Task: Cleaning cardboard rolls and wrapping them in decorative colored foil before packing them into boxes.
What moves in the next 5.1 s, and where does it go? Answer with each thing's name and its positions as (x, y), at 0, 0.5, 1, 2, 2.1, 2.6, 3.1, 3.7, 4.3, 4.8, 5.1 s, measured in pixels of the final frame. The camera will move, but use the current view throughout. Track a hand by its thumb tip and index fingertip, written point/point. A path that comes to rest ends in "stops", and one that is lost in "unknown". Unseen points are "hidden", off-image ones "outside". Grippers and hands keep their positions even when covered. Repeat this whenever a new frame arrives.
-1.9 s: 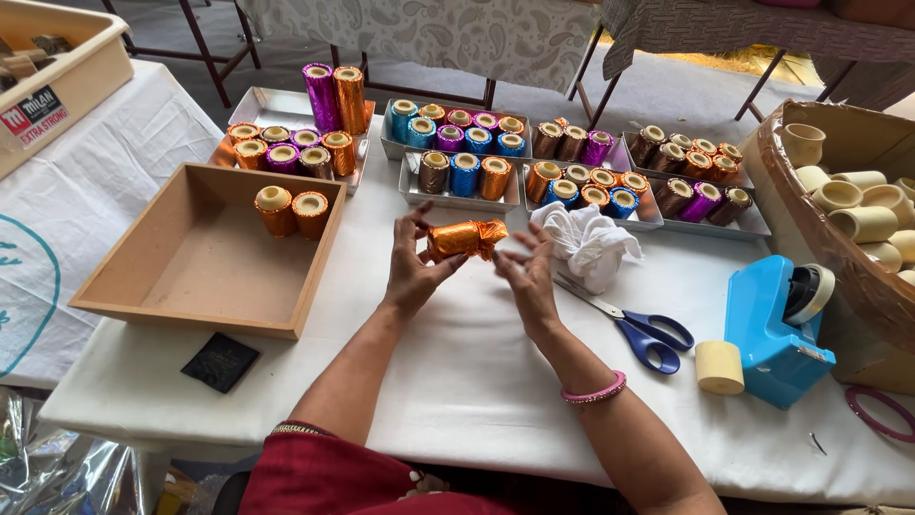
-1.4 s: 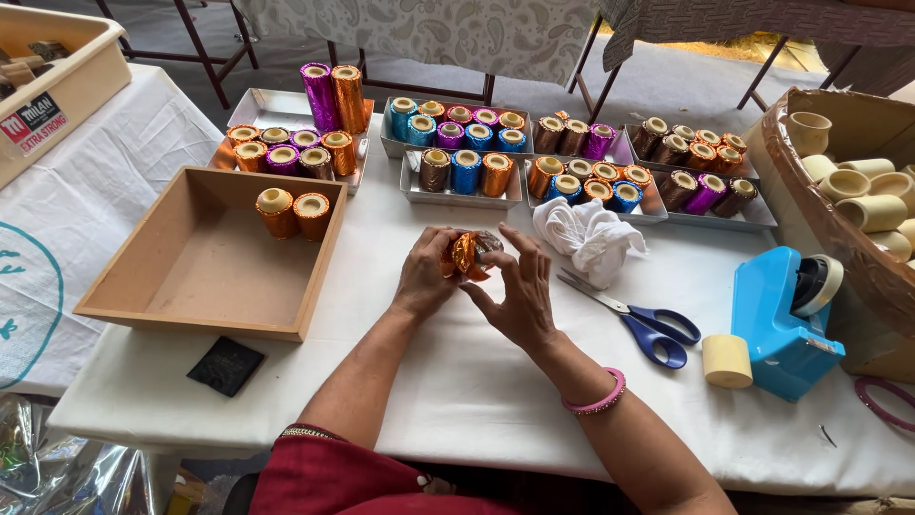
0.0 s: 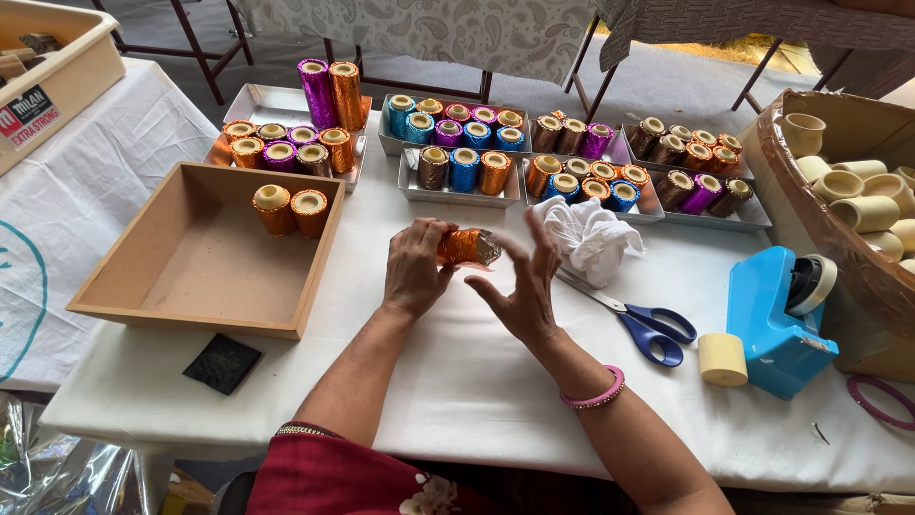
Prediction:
orange foil-wrapped roll: (465, 246) (448, 222) (471, 246) (467, 253) (467, 253) (463, 253) (462, 251) (467, 254) stops
left hand: (460, 265)/(451, 229) (465, 258)/(437, 220) (483, 279)/(467, 241) (472, 281)/(455, 237) (475, 281)/(460, 237) (481, 280)/(461, 234) (479, 274)/(460, 238) (479, 278)/(461, 236) stops
right hand: (467, 282)/(505, 229) (486, 268)/(500, 252) (472, 276)/(470, 257) (482, 273)/(494, 263) (479, 276)/(485, 260) (470, 278)/(482, 259) (471, 277)/(474, 260) (473, 272)/(487, 247) (469, 278)/(479, 255) (470, 278)/(483, 253) (470, 279)/(473, 260)

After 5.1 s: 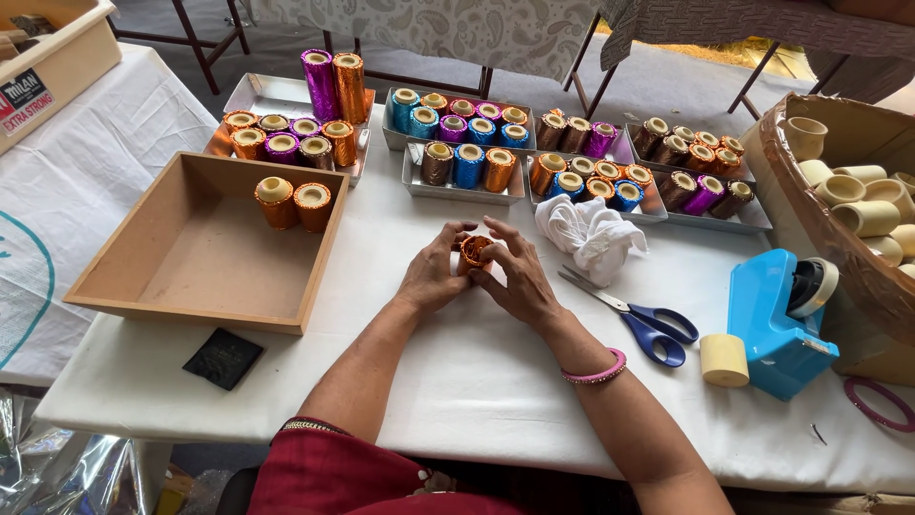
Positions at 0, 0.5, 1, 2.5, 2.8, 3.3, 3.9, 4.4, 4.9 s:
left hand: (485, 280)/(472, 230) (489, 279)/(474, 236) (481, 278)/(474, 243) (481, 274)/(479, 242) (477, 274)/(475, 245) (479, 274)/(471, 234) (482, 274)/(477, 241) (488, 279)/(484, 250) (487, 286)/(480, 258)
right hand: (473, 276)/(478, 257) (477, 274)/(486, 255) (474, 270)/(482, 245) (475, 271)/(480, 247) (475, 272)/(480, 250) (473, 275)/(471, 257) (479, 272)/(479, 245) (485, 266)/(489, 253) (677, 210)/(690, 194)

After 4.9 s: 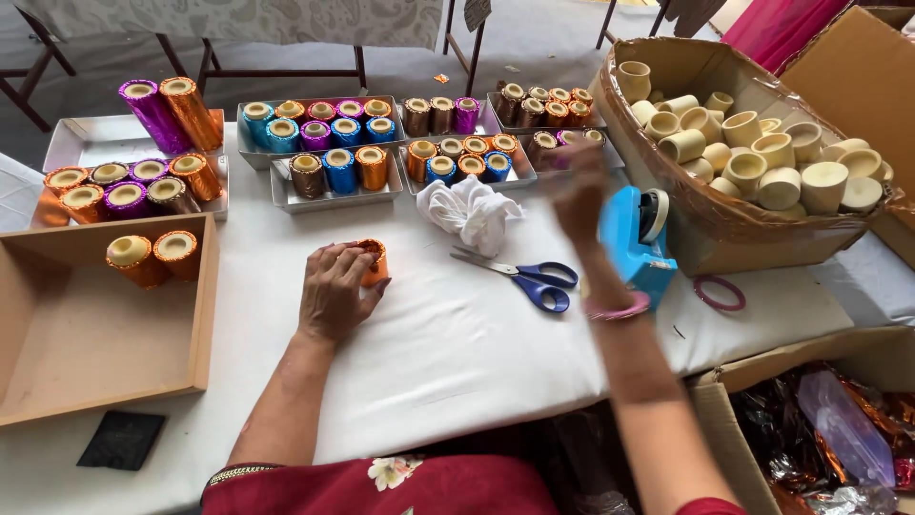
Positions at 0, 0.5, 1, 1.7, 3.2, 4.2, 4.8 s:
orange foil-wrapped roll: (370, 263) (372, 267) (371, 265) (372, 269) (368, 274) (366, 269) (361, 280)
left hand: (386, 281)/(370, 255) (383, 286)/(372, 257) (380, 287)/(369, 258) (386, 290)/(372, 268) (370, 271)/(362, 255) (357, 261)/(359, 249) (328, 260)/(346, 240)
right hand: (545, 165)/(553, 148) (694, 169)/(718, 183) (662, 190)/(698, 189) (676, 199)/(697, 197) (380, 256)/(367, 247) (363, 287)/(362, 240) (354, 310)/(350, 261)

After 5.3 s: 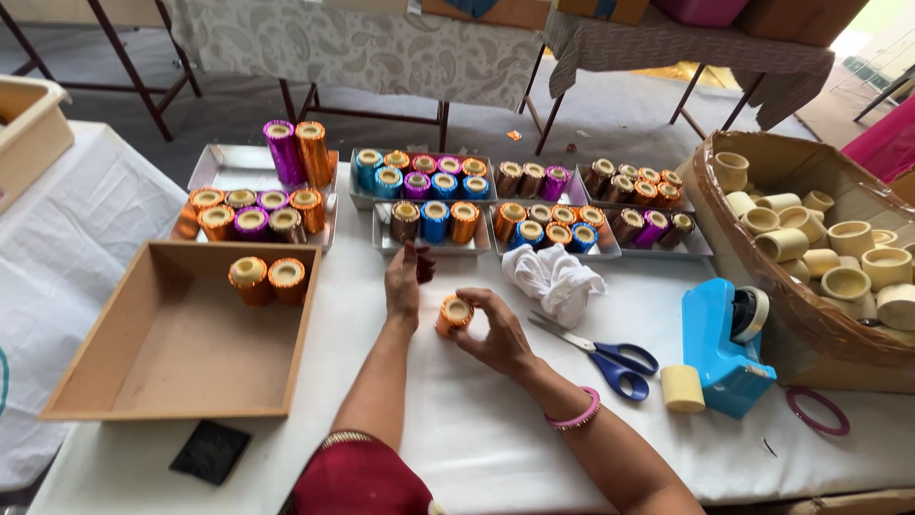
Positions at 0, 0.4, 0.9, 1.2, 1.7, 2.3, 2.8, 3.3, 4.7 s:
orange foil-wrapped roll: (453, 316) (552, 166) (528, 176) (525, 177) (526, 178) (556, 173) (551, 172) (476, 208) (207, 262)
small beige ring insert: (456, 309) (554, 159) (531, 169) (530, 171) (531, 170) (559, 163) (556, 165) (480, 201) (205, 254)
left hand: (406, 242)/(432, 245) (418, 241)/(438, 255) (432, 241)/(443, 259) (433, 243)/(443, 259) (436, 246)/(443, 260) (439, 247)/(443, 262) (439, 246)/(440, 261) (469, 250)/(444, 224) (231, 264)/(186, 255)
right hand: (455, 332)/(462, 292) (547, 179)/(573, 135) (534, 188)/(534, 143) (532, 187)/(531, 146) (534, 187)/(526, 161) (558, 170)/(557, 155) (561, 183)/(554, 153) (483, 222)/(484, 173) (450, 290)/(452, 281)

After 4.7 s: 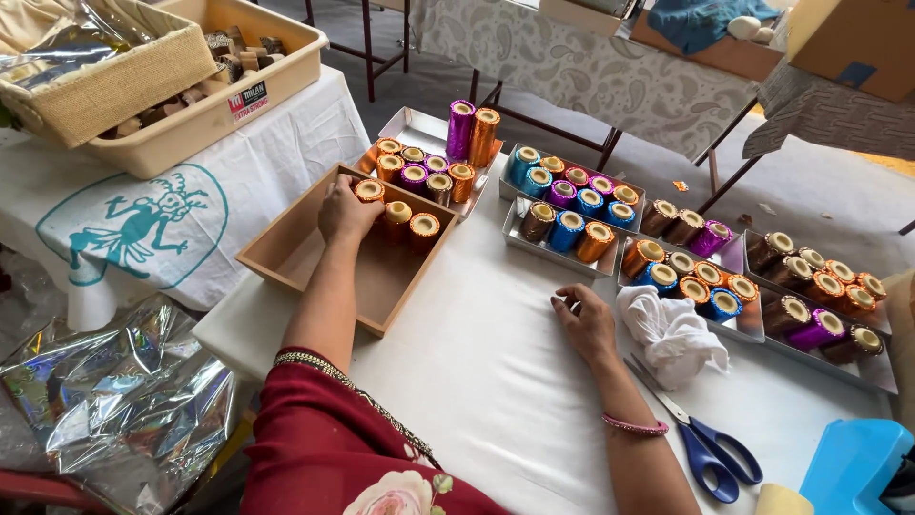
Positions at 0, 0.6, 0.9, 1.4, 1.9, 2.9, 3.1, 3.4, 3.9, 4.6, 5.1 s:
orange foil-wrapped roll: (367, 196) (374, 207) (378, 206) (380, 210) (378, 211) stops
plain cream cardboard roll: hidden hidden hidden hidden hidden hidden outside outside (566, 295) (570, 323) (564, 317)
white wiping cloth: (672, 335) (672, 335) (672, 335) (672, 335) (672, 335) (672, 335) (672, 335) (672, 335) (672, 335) (665, 320) (606, 313)
left hand: (383, 205)/(355, 185) (390, 186)/(365, 182) (417, 210)/(376, 182) (418, 213)/(401, 200) (422, 214)/(402, 201) (561, 275)/(553, 270) (563, 287)/(556, 280) (569, 293)/(563, 289) (576, 297)/(574, 279) (581, 344)/(578, 302) (580, 330)/(582, 294)
right hand: (554, 301)/(560, 294) (556, 307)/(561, 301) (556, 308)/(562, 303) (558, 308)/(562, 303) (557, 308)/(562, 303) outside outside outside (594, 309)/(619, 290) (632, 341)/(689, 301) (575, 345)/(575, 317)

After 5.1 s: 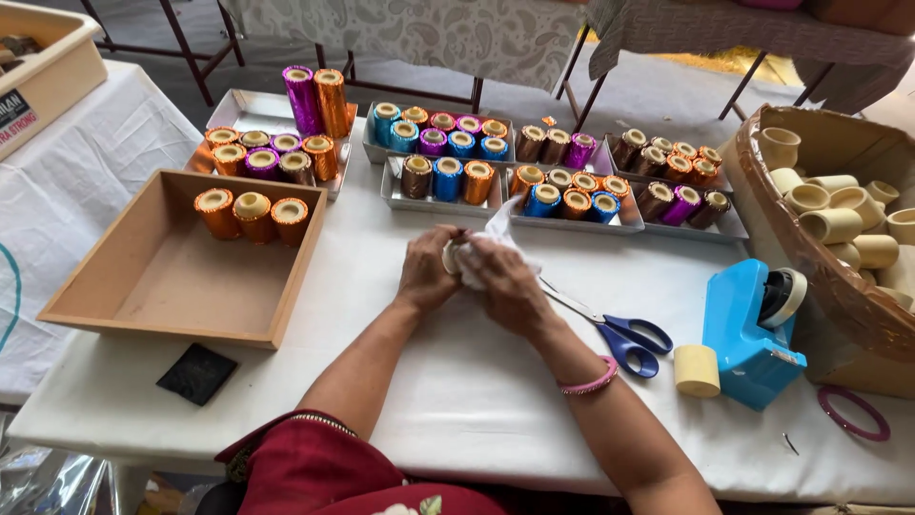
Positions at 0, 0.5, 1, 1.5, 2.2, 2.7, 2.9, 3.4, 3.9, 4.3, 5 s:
plain cream cardboard roll: (455, 257) (470, 259) (457, 248) (479, 254) (462, 264) (457, 254) (451, 246) (469, 268) (466, 262) (464, 257) (482, 255)
white wiping cloth: (495, 246) (499, 240) (482, 244) (497, 260) (476, 254) (493, 259) (486, 253) (491, 272) (478, 250) (498, 271) (501, 284)
left hand: (473, 266)/(464, 230) (477, 275)/(469, 237) (460, 237)/(453, 246) (474, 250)/(481, 229) (463, 276)/(465, 241) (474, 279)/(461, 236) (474, 262)/(447, 229) (480, 287)/(465, 248) (464, 273)/(458, 230) (480, 275)/(461, 237) (492, 278)/(479, 243)
right hand: (472, 281)/(462, 251) (490, 267)/(486, 254) (470, 281)/(463, 257) (503, 261)/(504, 240) (465, 297)/(469, 257) (491, 275)/(494, 258) (477, 289)/(475, 250) (482, 268)/(492, 258) (471, 286)/(474, 255) (501, 262)/(505, 243) (515, 251)/(498, 246)

